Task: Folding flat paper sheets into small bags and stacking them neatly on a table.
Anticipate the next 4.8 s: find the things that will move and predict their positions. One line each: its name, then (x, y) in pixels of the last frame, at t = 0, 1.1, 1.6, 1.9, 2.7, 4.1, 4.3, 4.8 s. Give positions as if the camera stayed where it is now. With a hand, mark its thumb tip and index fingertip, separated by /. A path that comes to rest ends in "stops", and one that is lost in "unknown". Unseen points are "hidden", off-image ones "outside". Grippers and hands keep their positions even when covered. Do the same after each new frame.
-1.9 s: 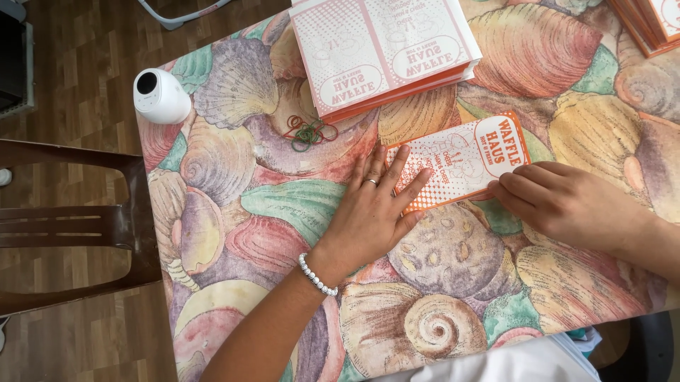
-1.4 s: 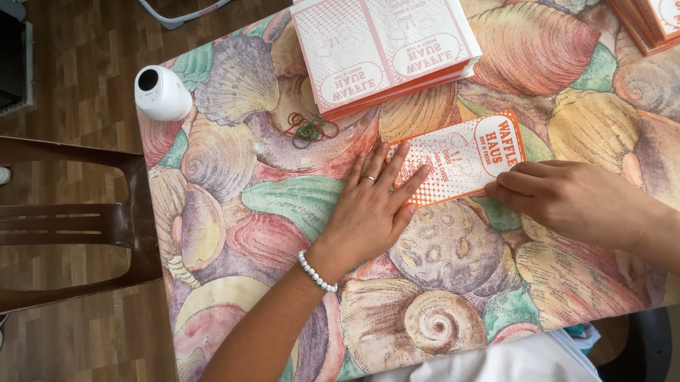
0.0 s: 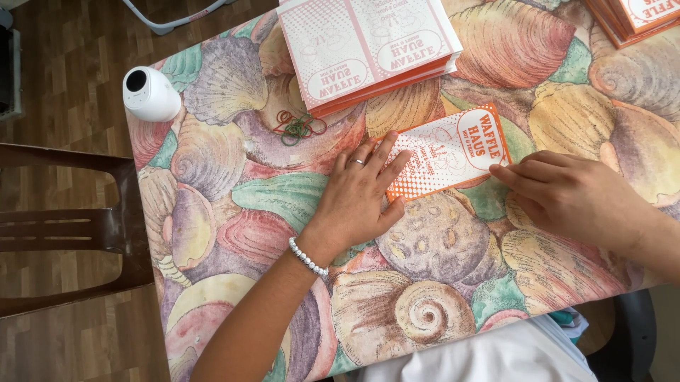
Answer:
folded orange and white Waffle Haus paper bag: (438, 153) (434, 151) (436, 153) (436, 152) (443, 153) (491, 171) (512, 143) outside
left hand: (402, 200)/(408, 151) (403, 200)/(410, 148) (396, 196)/(397, 150) (396, 195)/(396, 147) (390, 201)/(397, 150) (460, 150)/(462, 139) (442, 124)/(432, 134) (350, 97)/(330, 81)
right hand: (515, 192)/(495, 170) (501, 199)/(472, 177) (502, 203)/(476, 178) (510, 192)/(495, 175) (457, 138)/(444, 126) (497, 141)/(495, 138) (525, 97)/(517, 108) outside

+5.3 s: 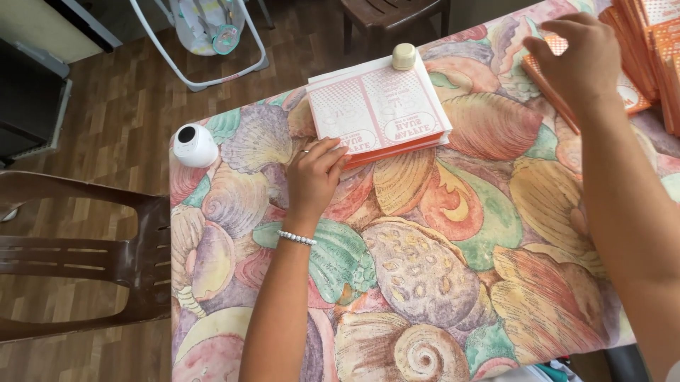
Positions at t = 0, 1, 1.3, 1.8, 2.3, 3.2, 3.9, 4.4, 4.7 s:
folded orange and white Waffle Haus paper bag: (590, 72) (572, 77) stops
printed Waffle Haus paper sheet: (374, 106) (367, 110) (366, 111) (367, 113) (368, 114) (369, 114) (364, 144) (358, 141) (388, 141)
small cream paperweight: (403, 56) (403, 56) (403, 56) (403, 56) (403, 56) (403, 56) (391, 85) (393, 66) (386, 79)
left hand: (346, 156)/(346, 149) (343, 145)/(314, 130) (338, 139)/(316, 131) (326, 137)/(321, 126) (333, 138)/(317, 127) (319, 131)/(310, 132) (312, 137)/(316, 148) (294, 136)/(297, 160) (322, 147)/(328, 146)
right hand: (528, 39)/(544, 24) (363, 143)/(366, 137) (362, 141)/(366, 136) (360, 136)/(366, 138) (359, 135)/(367, 135) (365, 137)/(365, 135) (359, 167)/(355, 156) (420, 34)/(405, 36) (430, 135)/(431, 115)

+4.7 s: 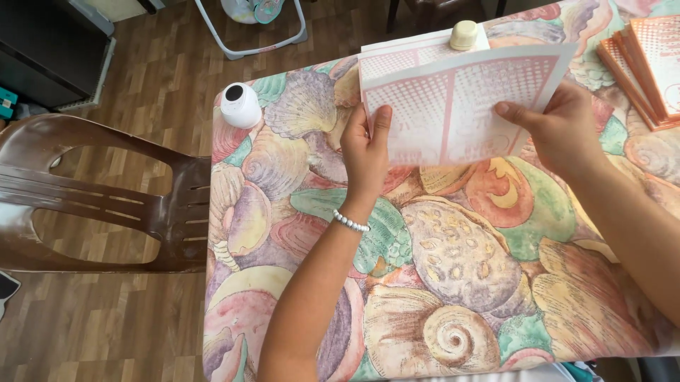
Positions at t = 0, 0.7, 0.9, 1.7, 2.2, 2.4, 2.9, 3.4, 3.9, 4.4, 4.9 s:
printed Waffle Haus paper sheet: (452, 111) (463, 129) (463, 128) (479, 162) (477, 229) (478, 229) (478, 227) (478, 229) stops
left hand: (386, 109)/(389, 110) (388, 135)/(391, 149) (389, 138)/(392, 154) (404, 163)/(405, 184) (403, 186)/(408, 173) (410, 189)/(412, 182) (407, 190)/(406, 188) (411, 191)/(419, 189) (405, 192)/(400, 209) (404, 195)/(401, 212) (416, 198)/(433, 190)
right hand: (500, 108)/(503, 87) (512, 133)/(513, 117) (509, 135)/(538, 95) (472, 109)/(468, 112) (449, 179)/(449, 179) (451, 180)/(449, 179) (452, 181)/(452, 180) (463, 191)/(449, 188) (464, 197)/(444, 190) (460, 197)/(430, 189) (458, 194)/(449, 196)

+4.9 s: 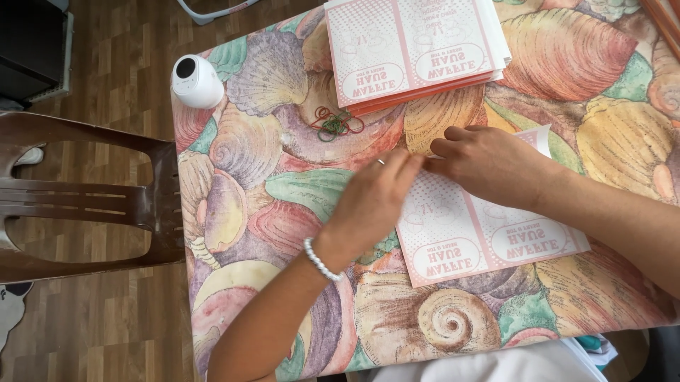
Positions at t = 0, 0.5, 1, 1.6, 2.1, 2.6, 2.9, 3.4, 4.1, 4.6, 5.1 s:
printed Waffle Haus paper sheet: (473, 210) (475, 211) (474, 211) (475, 210) (475, 211) (474, 211) (474, 210) (473, 212) (471, 206) (535, 190) (508, 183)
left hand: (402, 175)/(421, 163) (411, 187)/(423, 159) (427, 181)/(434, 154) (424, 175)/(455, 152) (443, 177)/(471, 141) (451, 173)/(491, 139) (453, 170)/(488, 142) (455, 173)/(483, 144) (497, 180)/(488, 126) (477, 168)/(441, 190) (440, 171)/(440, 179)
right hand: (451, 164)/(441, 166) (479, 163)/(463, 162) (510, 152)/(484, 150) (506, 152)/(482, 150) (530, 151)/(511, 144) (536, 146)/(528, 145) (539, 144)/(510, 139) (524, 150)/(498, 143) (556, 111)/(542, 113) outside (424, 179)/(422, 119)

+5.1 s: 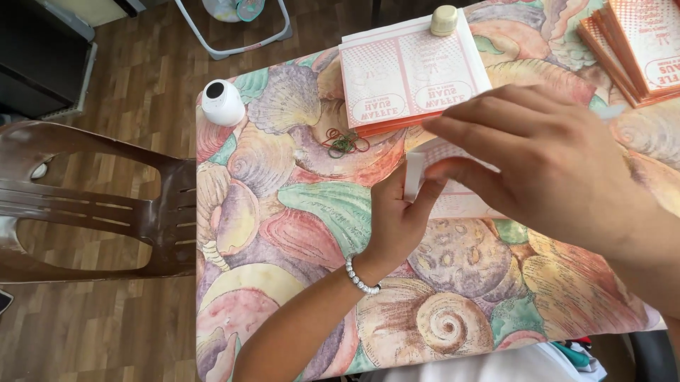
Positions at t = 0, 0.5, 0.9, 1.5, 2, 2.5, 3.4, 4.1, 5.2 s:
printed Waffle Haus paper sheet: (494, 180) (482, 221) (454, 226) (456, 223) (455, 223) (457, 225) (458, 227) stops
left hand: (440, 174)/(439, 184) (418, 197)/(408, 169) (398, 204)/(390, 185) (400, 204)/(386, 175) (400, 204)/(387, 167) (401, 202)/(387, 177) (402, 205)/(392, 173) (406, 207)/(408, 168) (417, 193)/(425, 171)
right hand: (429, 171)/(428, 125) (417, 145)/(415, 143) (394, 166)/(393, 162) (393, 166)/(390, 161) (400, 174)/(403, 173) (418, 178)/(418, 179) (418, 176)/(412, 178) (493, 169)/(476, 171) (482, 176)/(448, 165)

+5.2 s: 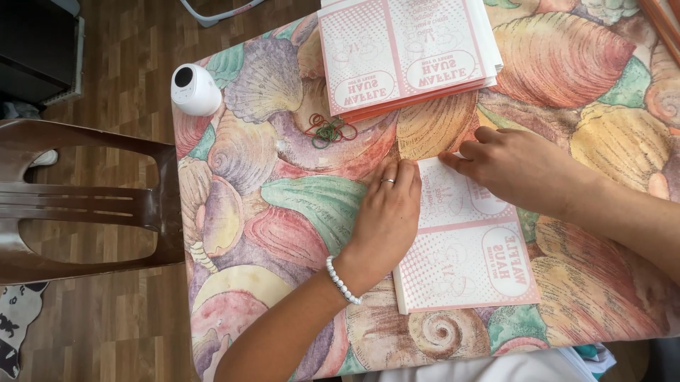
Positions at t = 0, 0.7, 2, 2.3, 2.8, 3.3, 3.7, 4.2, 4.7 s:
printed Waffle Haus paper sheet: (457, 227) (458, 228) (454, 229) (459, 230) (463, 239) (472, 191) (485, 158) (490, 182) (484, 182)
left hand: (406, 192)/(415, 165) (404, 188)/(430, 161) (425, 176)/(419, 175) (430, 176)/(429, 161) (431, 182)/(433, 180) (400, 161)/(382, 117) (410, 173)/(418, 161) (404, 167)/(417, 158) (402, 164)/(397, 148)
right hand: (482, 167)/(443, 156) (487, 168)/(462, 161) (492, 172)/(478, 156) (497, 166)/(489, 158) (517, 168)/(496, 179) (511, 165)/(502, 154) (536, 159)/(520, 123) (542, 160)/(525, 144) (555, 174)/(523, 134)

